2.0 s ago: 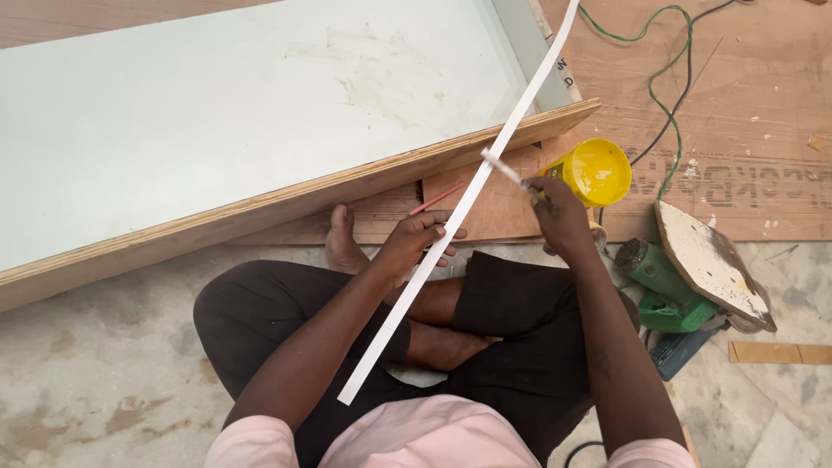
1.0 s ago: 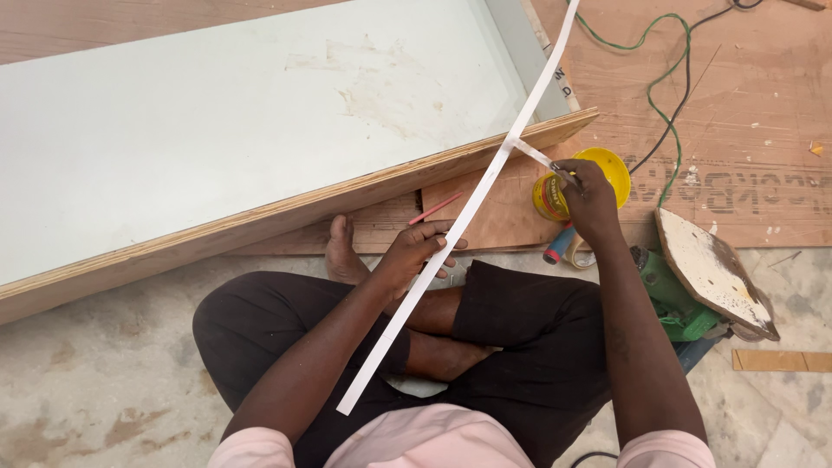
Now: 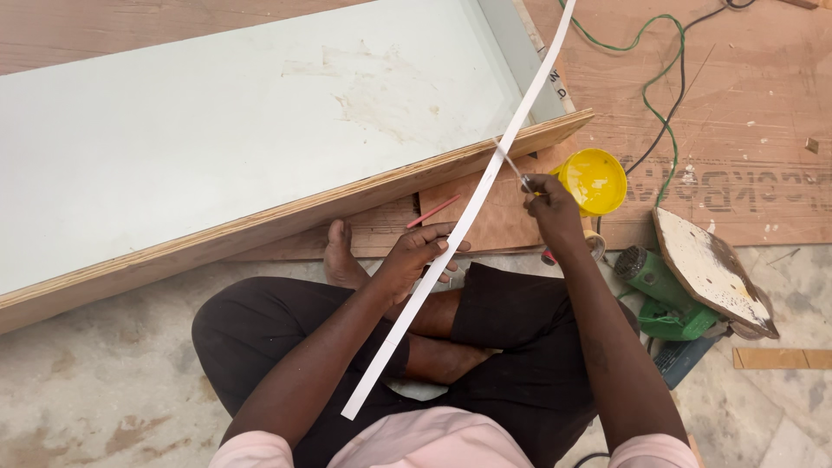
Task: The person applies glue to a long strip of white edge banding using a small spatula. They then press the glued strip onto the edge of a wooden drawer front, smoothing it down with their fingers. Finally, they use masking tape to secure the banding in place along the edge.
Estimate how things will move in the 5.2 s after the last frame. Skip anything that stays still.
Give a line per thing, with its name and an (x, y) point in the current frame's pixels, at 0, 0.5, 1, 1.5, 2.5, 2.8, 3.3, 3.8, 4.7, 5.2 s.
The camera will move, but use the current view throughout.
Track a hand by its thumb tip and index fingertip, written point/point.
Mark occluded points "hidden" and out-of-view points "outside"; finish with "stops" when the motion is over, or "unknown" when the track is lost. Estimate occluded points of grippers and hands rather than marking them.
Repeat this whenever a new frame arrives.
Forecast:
long white edge banding strip: (476, 204) (476, 204) (473, 202) (474, 203) (471, 202) (469, 206) (466, 206) (464, 198) (456, 195) (457, 197)
small flat glue spatula: (514, 168) (510, 166) (497, 200) (505, 185) (486, 202) (486, 205) (503, 208) (476, 207) (463, 211) (488, 197)
left hand: (447, 242)/(458, 227) (445, 243)/(456, 228) (447, 237)/(457, 224) (447, 239)/(457, 223) (447, 236)/(457, 223) (446, 235)/(458, 225) (433, 254)/(444, 242) (424, 256)/(437, 241) (416, 253)/(428, 235) (416, 256)/(428, 238)
right hand: (527, 196)/(525, 182) (525, 193)/(522, 178) (500, 243)/(508, 221) (520, 216)/(518, 194) (506, 235)/(502, 218) (490, 242)/(495, 224) (513, 242)/(515, 225) (489, 242)/(488, 226) (480, 241)/(479, 221) (511, 224)/(504, 207)

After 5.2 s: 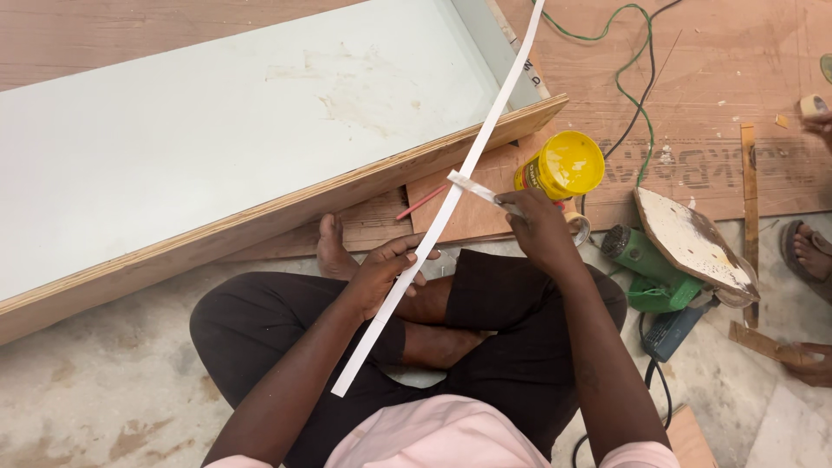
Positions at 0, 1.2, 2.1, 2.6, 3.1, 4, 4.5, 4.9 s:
small flat glue spatula: (484, 192) (564, 181) (507, 201) (465, 230) (480, 245) (483, 191) (470, 236) (469, 218)
right hand: (508, 219)/(500, 201) (565, 175)/(559, 168) (530, 237)/(529, 225) (464, 263)/(470, 246) (514, 275)/(513, 257) (505, 215)/(500, 204) (484, 269)/(484, 251) (488, 249)/(486, 234)

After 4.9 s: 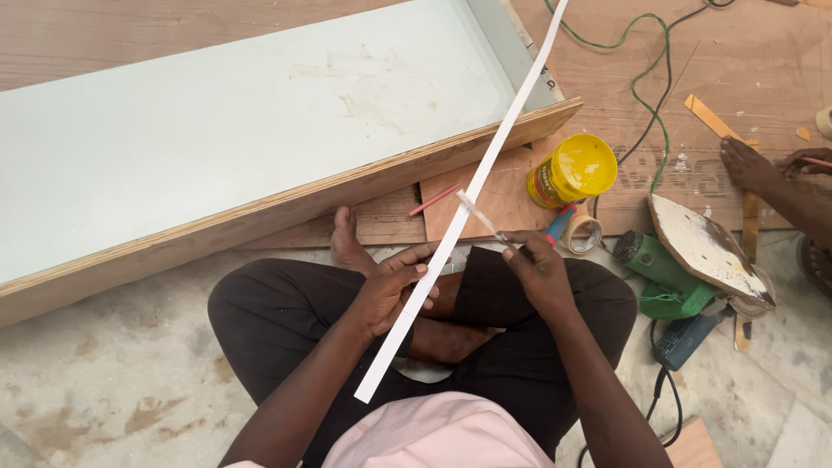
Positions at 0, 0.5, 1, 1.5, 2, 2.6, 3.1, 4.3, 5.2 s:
small flat glue spatula: (486, 222) (476, 239) (481, 219) (470, 254) (584, 162) (597, 174) (601, 186) (470, 279) (486, 230)
left hand: (425, 266)/(440, 246) (424, 264)/(440, 243) (424, 264)/(439, 246) (424, 264)/(439, 246) (405, 290)/(424, 275) (401, 297)/(421, 279) (403, 295)/(425, 277) (408, 296)/(425, 273) (408, 300)/(425, 277)
right hand: (505, 253)/(503, 238) (489, 274)/(490, 258) (483, 254)/(486, 237) (492, 281)/(491, 265) (602, 168)/(592, 159) (627, 177)/(621, 174) (626, 209)/(618, 196) (505, 310)/(494, 292) (513, 264)/(506, 249)

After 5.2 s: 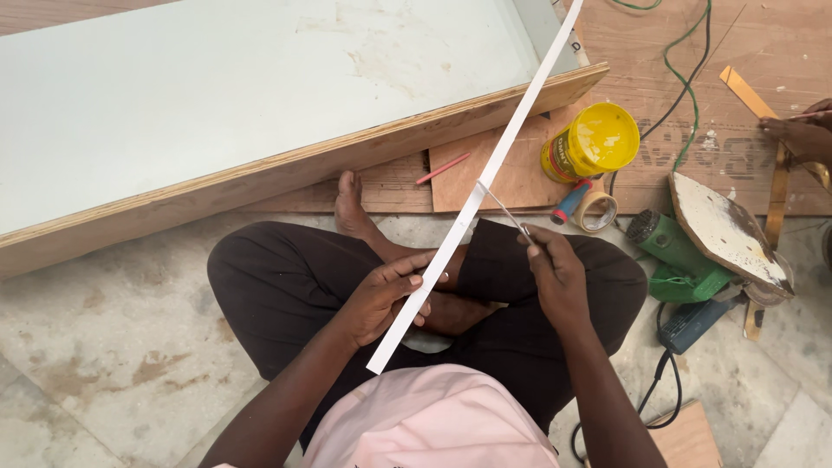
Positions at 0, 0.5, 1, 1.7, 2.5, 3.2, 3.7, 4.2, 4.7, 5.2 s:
long white edge banding strip: (484, 183) (486, 180) (482, 180) (478, 179) (484, 185) (476, 185) (485, 173) (481, 167) (480, 170) (483, 154)
small flat glue spatula: (507, 212) (485, 228) (491, 211) (478, 226) (486, 245) (528, 245) (611, 141) (602, 143) (592, 161) (646, 155)
left hand: (420, 277)/(438, 255) (421, 277)/(440, 255) (420, 277)/(438, 255) (417, 276)/(435, 253) (419, 276)/(438, 255) (405, 283)/(427, 264) (399, 318)/(416, 287) (398, 302)/(414, 277) (398, 305)/(414, 277) (390, 313)/(408, 270)
right hand: (531, 250)/(525, 233) (515, 255)/(506, 236) (515, 247)/(510, 227) (495, 264)/(490, 244) (513, 281)/(504, 259) (559, 288)/(566, 271) (621, 139)/(616, 135) (615, 139)/(611, 137) (596, 155)/(592, 151) (680, 166)/(673, 165)

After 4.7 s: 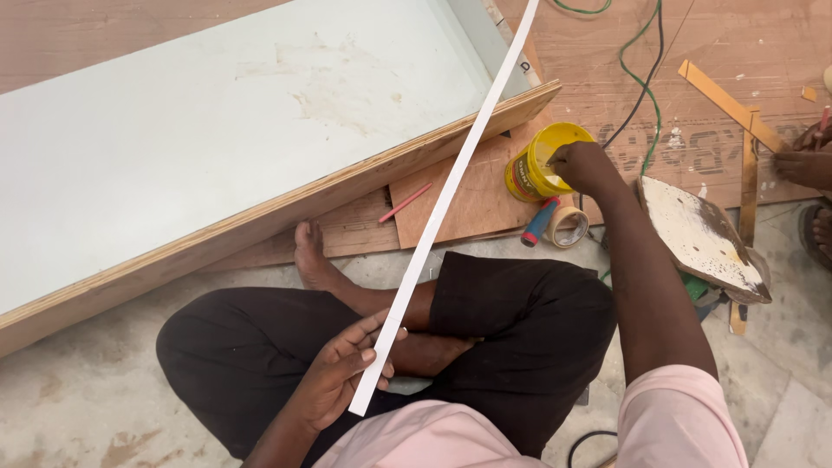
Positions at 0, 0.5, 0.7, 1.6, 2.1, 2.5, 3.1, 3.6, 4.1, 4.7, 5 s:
small flat glue spatula: (554, 174) (602, 166) (605, 167) (443, 277) (435, 298) (470, 258) (429, 273) (426, 298) (438, 269) (420, 294) (426, 335)
left hand: (375, 348)/(390, 314) (366, 361)/(382, 309) (364, 372)/(381, 305) (374, 372)/(393, 303) (375, 370)/(393, 301) (374, 370)/(393, 304) (375, 372)/(394, 305) (367, 368)/(385, 304) (373, 370)/(382, 305) (371, 363)/(383, 306) (369, 358)/(383, 307)
right hand: (556, 169)/(552, 164) (635, 175)/(628, 173) (636, 183)/(627, 177) (451, 315)/(453, 298) (460, 336)/(453, 320) (498, 295)/(494, 279) (456, 304)/(452, 290) (432, 334)/(439, 319) (463, 302)/(460, 285) (436, 337)/(438, 318) (455, 374)/(452, 356)

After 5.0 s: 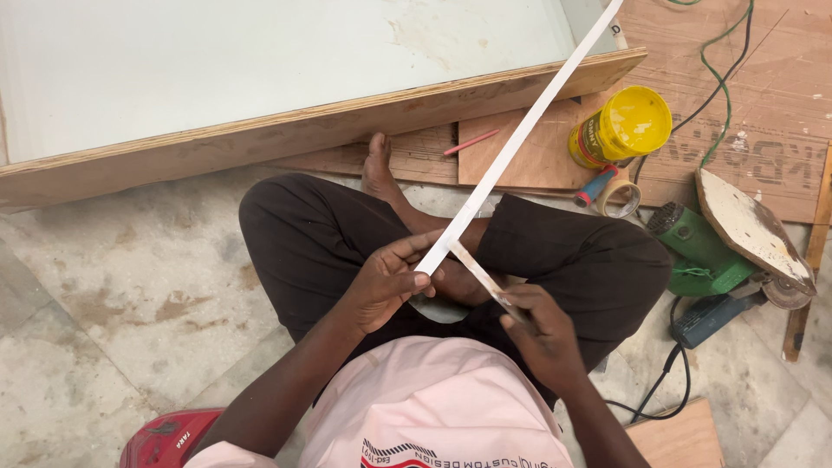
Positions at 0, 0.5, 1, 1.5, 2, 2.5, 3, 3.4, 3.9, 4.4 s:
small flat glue spatula: (481, 276) (475, 247) (466, 245) (475, 246) (488, 281) (462, 260) (462, 260) (475, 266) (504, 284) (489, 265)
right hand: (503, 319)/(503, 301) (506, 293)/(503, 276) (501, 287)/(496, 271) (497, 285)/(494, 268) (515, 324)/(514, 305) (495, 306)/(492, 287) (495, 304)/(492, 287) (492, 310)/(489, 286) (534, 331)/(535, 314) (509, 308)/(507, 286)

